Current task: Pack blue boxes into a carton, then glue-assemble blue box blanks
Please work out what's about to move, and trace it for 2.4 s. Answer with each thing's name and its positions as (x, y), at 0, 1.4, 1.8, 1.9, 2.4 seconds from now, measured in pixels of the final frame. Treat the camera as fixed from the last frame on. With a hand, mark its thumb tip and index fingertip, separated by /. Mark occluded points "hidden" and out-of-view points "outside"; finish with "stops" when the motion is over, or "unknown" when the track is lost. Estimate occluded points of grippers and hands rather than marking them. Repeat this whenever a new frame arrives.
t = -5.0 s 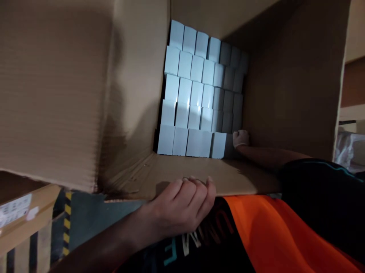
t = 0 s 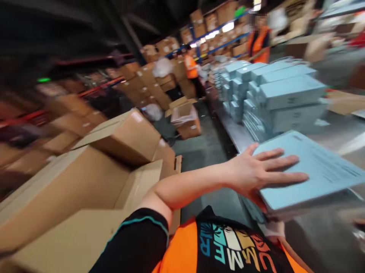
row of light blue boxes: (305, 178) outside outside outside outside

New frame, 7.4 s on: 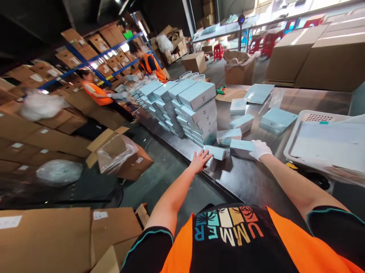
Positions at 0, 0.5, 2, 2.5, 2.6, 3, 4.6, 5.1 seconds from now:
light blue box: (206, 159) (216, 154) (224, 168) stops
light blue box: (216, 152) (215, 143) (228, 153) stops
light blue box: (243, 149) (236, 151) (237, 146) stops
light blue box: (242, 123) (242, 123) (242, 123) (242, 123) (242, 123) (240, 125) (239, 131) (239, 129)
light blue box: (278, 121) (278, 121) (278, 121) (278, 121) (278, 121) (278, 121) (250, 127) (236, 123)
left hand: (205, 167)/(212, 155) (210, 160)/(216, 143) (217, 143)/(222, 134) (219, 146)/(222, 136) (220, 148)/(220, 137) unknown
right hand: (249, 153)/(252, 144) (242, 158)/(245, 150) (244, 157)/(245, 147) (236, 153)/(234, 146) (244, 144)/(240, 143) (248, 127)/(246, 114) (248, 138)/(256, 127) (230, 116)/(239, 119)

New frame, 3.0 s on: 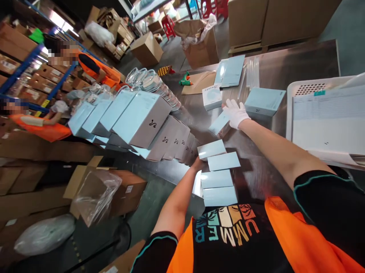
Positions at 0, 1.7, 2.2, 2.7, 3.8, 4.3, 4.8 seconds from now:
light blue box: (221, 124) (221, 135) stops
light blue box: (265, 102) (234, 122) (215, 124) stops
pale blue box with printed face: (212, 97) (212, 97) (212, 97) (212, 97) (197, 125) (212, 113) (218, 105)
right hand: (231, 122)/(224, 106) (235, 135)/(239, 117) (205, 115)/(217, 115) (213, 109)/(211, 104) (206, 119)/(202, 109) (215, 117)/(218, 111) (220, 118)/(220, 108)

